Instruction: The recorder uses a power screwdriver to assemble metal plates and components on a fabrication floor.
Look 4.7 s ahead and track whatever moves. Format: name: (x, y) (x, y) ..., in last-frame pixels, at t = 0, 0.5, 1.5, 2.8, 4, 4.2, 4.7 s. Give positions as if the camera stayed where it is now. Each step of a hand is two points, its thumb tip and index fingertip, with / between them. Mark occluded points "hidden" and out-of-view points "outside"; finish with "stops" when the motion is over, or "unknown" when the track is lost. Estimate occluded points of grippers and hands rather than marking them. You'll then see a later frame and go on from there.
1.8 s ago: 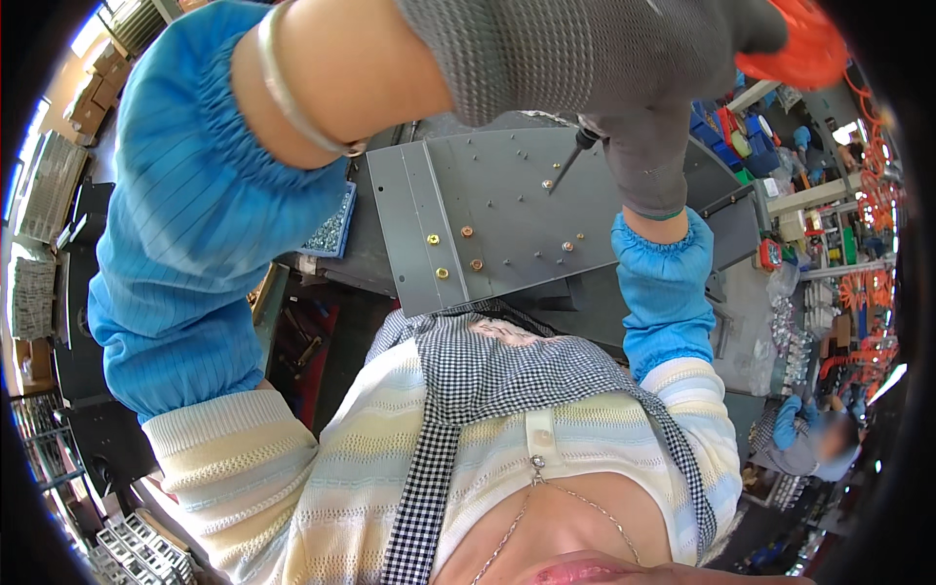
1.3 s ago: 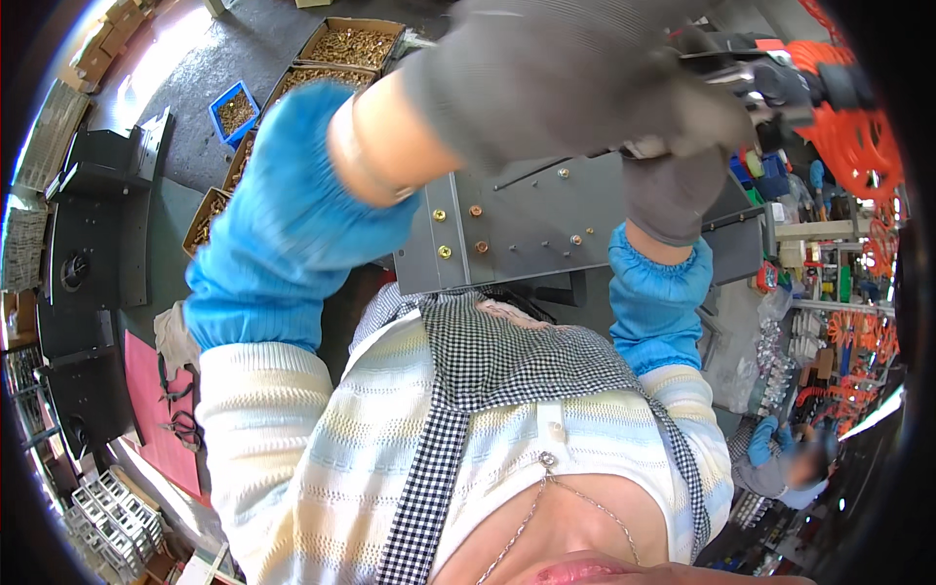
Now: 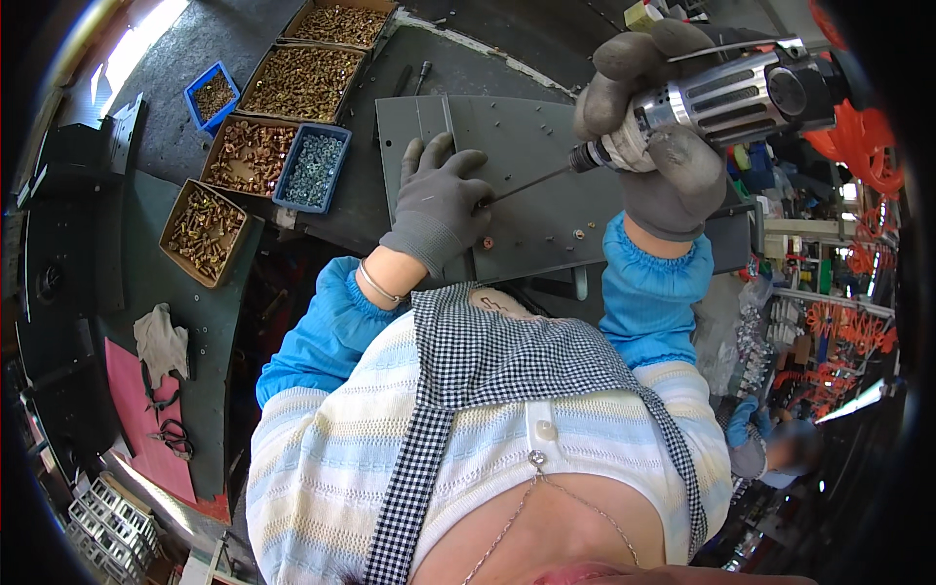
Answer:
silver pneumatic screwdriver with orange coiled hose: (709, 111) (713, 132) (724, 129) (687, 163) (654, 100) (685, 119) (762, 215)
brass-colored bolt: hidden hidden hidden (434, 209) (410, 208) (416, 204) (394, 201)
left hand: (481, 210)/(484, 193) (480, 209)/(484, 192) (483, 207)/(484, 193) (423, 215)/(443, 218) (428, 216)/(445, 215) (421, 214)/(414, 184) (395, 186)/(405, 189)
right hand: (680, 154)/(660, 17) (675, 161)/(679, 29) (691, 164)/(685, 30) (687, 186)/(694, 59) (655, 145)/outside (733, 164)/outside (799, 248)/(811, 131)

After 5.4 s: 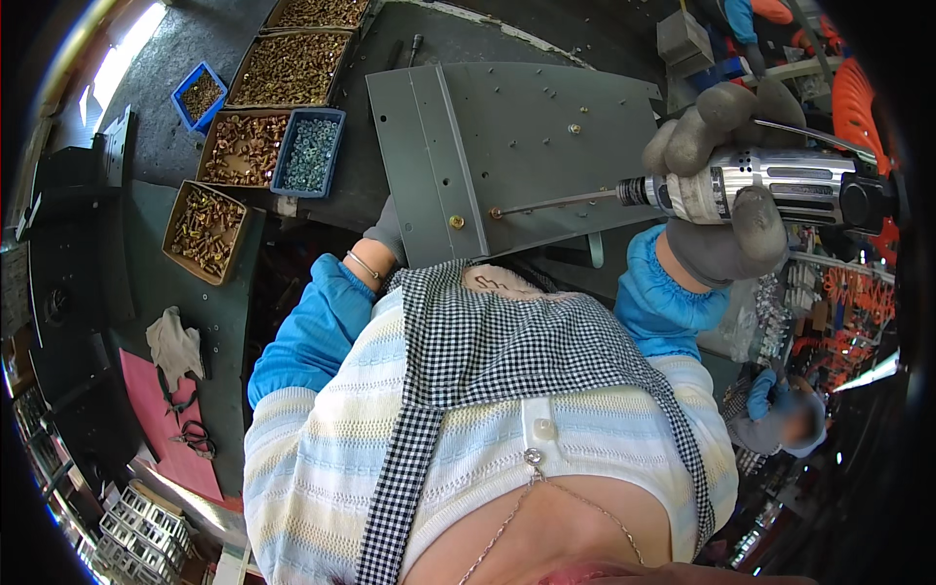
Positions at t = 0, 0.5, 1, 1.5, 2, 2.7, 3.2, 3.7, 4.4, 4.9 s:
silver pneumatic screwdriver with orange coiled hose: (753, 187) (745, 155) (743, 181) (744, 183) (797, 213) (719, 170) (691, 196) (722, 181) (798, 213) (806, 248)
copper-colored bolt: (496, 214) (497, 212) (495, 212) (495, 210) (485, 177) hidden hidden hidden hidden hidden
brass-colored bolt: (456, 221) (456, 221) (456, 221) (456, 221) (456, 221) (458, 218) (457, 223) (453, 217) (478, 155) (539, 151)
left hand: (455, 207)/(459, 187) (456, 204)/(462, 186) (454, 199)/(461, 182) (447, 207)/(457, 190) (415, 169)/(408, 110) (395, 206)/(409, 191) (454, 210)/(455, 193) (458, 210)/(461, 191) (454, 201)/(457, 183) (453, 181)/(453, 167)
right hand: (755, 220)/(769, 86) (761, 176)/(762, 64) (713, 231)/(748, 62) (737, 232)/(764, 63) (862, 297)/(849, 125) (747, 200)/(744, 51) (646, 266)/(643, 69) (738, 257)/(740, 4) (844, 244)/(836, 146) (841, 278)/(849, 212)

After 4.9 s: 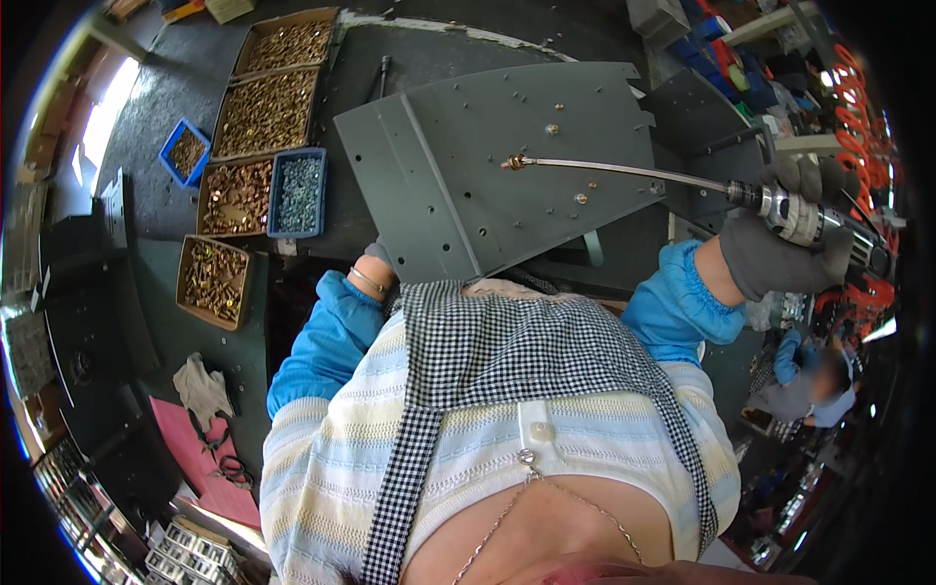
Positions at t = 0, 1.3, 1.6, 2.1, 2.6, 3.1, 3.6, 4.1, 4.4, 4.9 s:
silver pneumatic screwdriver with orange coiled hose: (801, 219) (804, 229) (717, 199) (663, 210) (675, 214) (675, 214) (675, 214) (675, 214) (675, 214) hidden
gray metal plate assembly: (500, 168) (500, 168) (500, 168) (500, 168) (497, 156) (495, 158) (501, 59) (481, 20) outside outside
black cylinder with silver flange: hidden hidden hidden hidden hidden hidden hidden (406, 161) (419, 161) (416, 180)
left hand: (440, 201)/(439, 187) (302, 211)/(318, 192) (399, 251)/(404, 239) unknown
right hand: (842, 250)/(842, 175) (784, 226)/(792, 215) (713, 219)/(729, 195) (662, 229)/(680, 203) (608, 196)/(581, 191) (561, 248)/(561, 224) (556, 128)/(536, 114) (495, 67)/(486, 75) (506, 13)/(504, 46) outside

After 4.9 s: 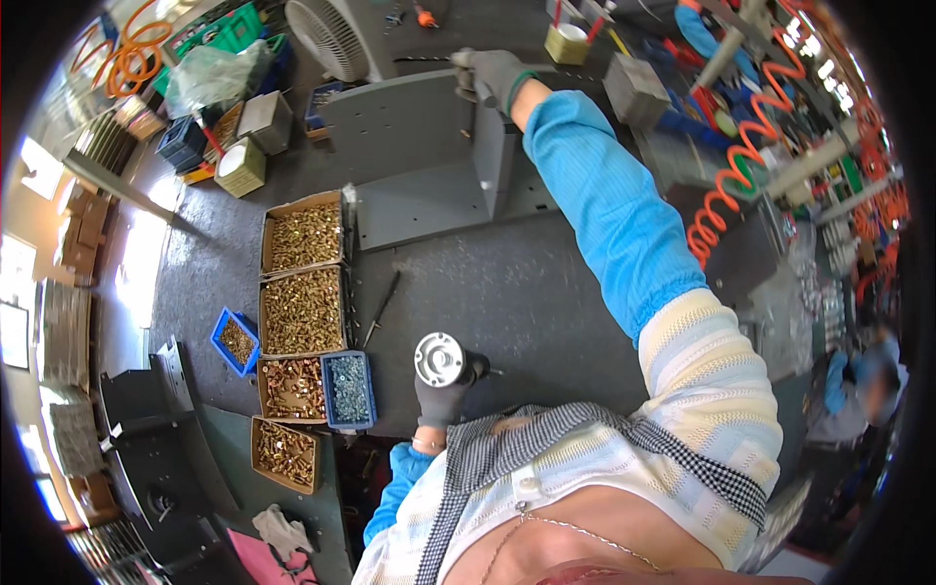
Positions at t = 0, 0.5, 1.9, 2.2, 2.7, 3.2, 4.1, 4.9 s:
silver pneumatic screwdriver with orange coiled hose: hidden hidden (813, 271) (779, 259) (753, 270) (752, 276) (748, 289) (748, 289)
gray metal plate assembly: (431, 154) (466, 125) (453, 134) stops
gray metal plate assembly: (727, 249) (727, 249) (727, 249) (727, 249) (727, 249) (713, 247) (647, 268) (564, 306)
black cylinder with silver flange: (450, 363) (456, 344) (604, 361) (626, 355) (631, 349) (614, 364) (540, 397) (503, 358)
left hand: (472, 371)/(453, 353) (476, 353)/(452, 330) (588, 352)/(604, 344) (627, 354)/(622, 342) (647, 360)/(630, 339) (633, 374)/(615, 358) (551, 388)/(540, 380) (523, 351)/(505, 346)
right hand: (454, 58)/(457, 66) (504, 51)/(497, 50) (808, 292)/(826, 268) (775, 286)/(787, 269) (758, 272)/(763, 269) (730, 202)/(722, 183) (673, 210)/(676, 186) (570, 240)/(574, 211)

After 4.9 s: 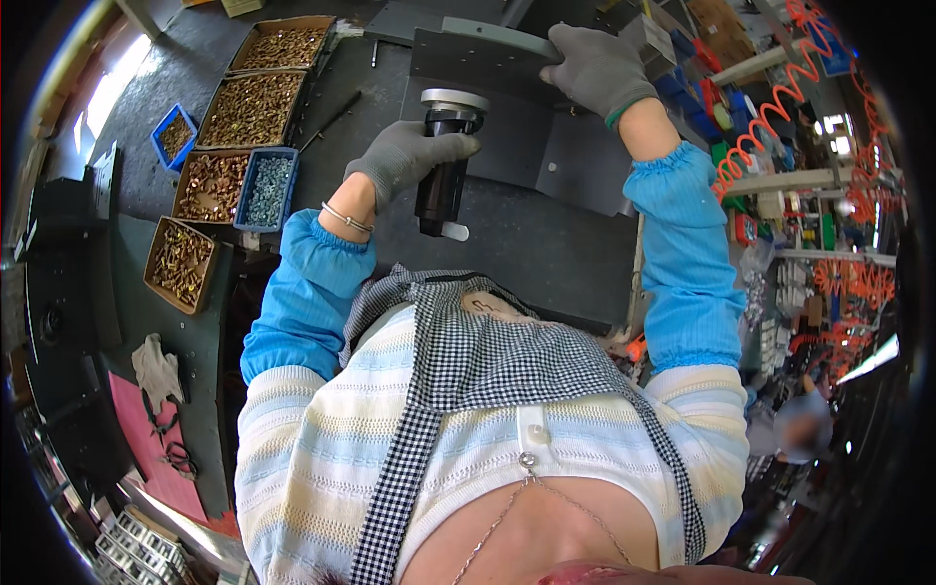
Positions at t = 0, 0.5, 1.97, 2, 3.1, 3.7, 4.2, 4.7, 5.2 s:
gray metal plate assembly: (526, 117) (530, 152) (512, 206) (513, 206) (515, 212) (512, 211) (528, 212) stops
black cylinder with silver flange: (446, 161) (463, 184) hidden hidden hidden hidden hidden hidden hidden
left hand: (472, 149)/(451, 158) (484, 186)/(466, 170) (478, 229)/(471, 203) (479, 228)/(472, 202) (506, 224)/(492, 204) (502, 258)/(490, 237) (301, 258)/(298, 234) (270, 234)/(284, 230) (248, 210)/(274, 198)
right hand: (549, 68)/(560, 47) (553, 150)/(566, 135) (491, 273)/(495, 271) (493, 275)/(495, 271) (499, 282)/(499, 275) (492, 284)/(503, 282) (676, 285)/(683, 282) (705, 255)/(712, 246) (704, 245)/(710, 237)

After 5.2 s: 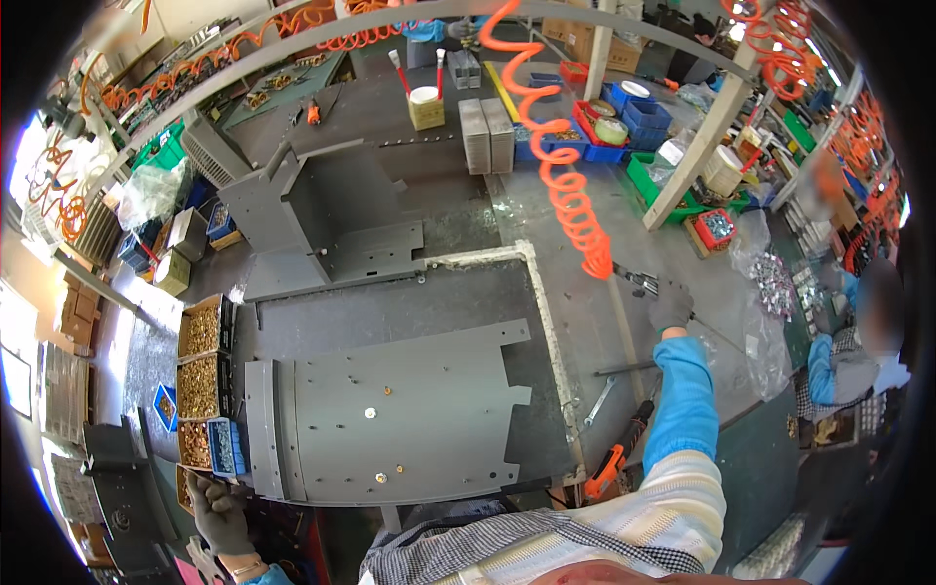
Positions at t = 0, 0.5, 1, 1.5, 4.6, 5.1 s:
silver pneumatic screwdriver with orange coiled hose: (646, 285) (518, 382) (358, 447) (355, 403) (474, 538) (447, 545)
left hand: (186, 481)/(195, 473) (444, 479)/(454, 446) (335, 484)/(351, 482) (335, 446)/(318, 450) unknown
right hand: (658, 299)/(663, 283) (544, 386)/(542, 339) (388, 452)/(334, 425) (384, 406)/(358, 370) (436, 505)/(494, 464) (397, 512)/(463, 462)

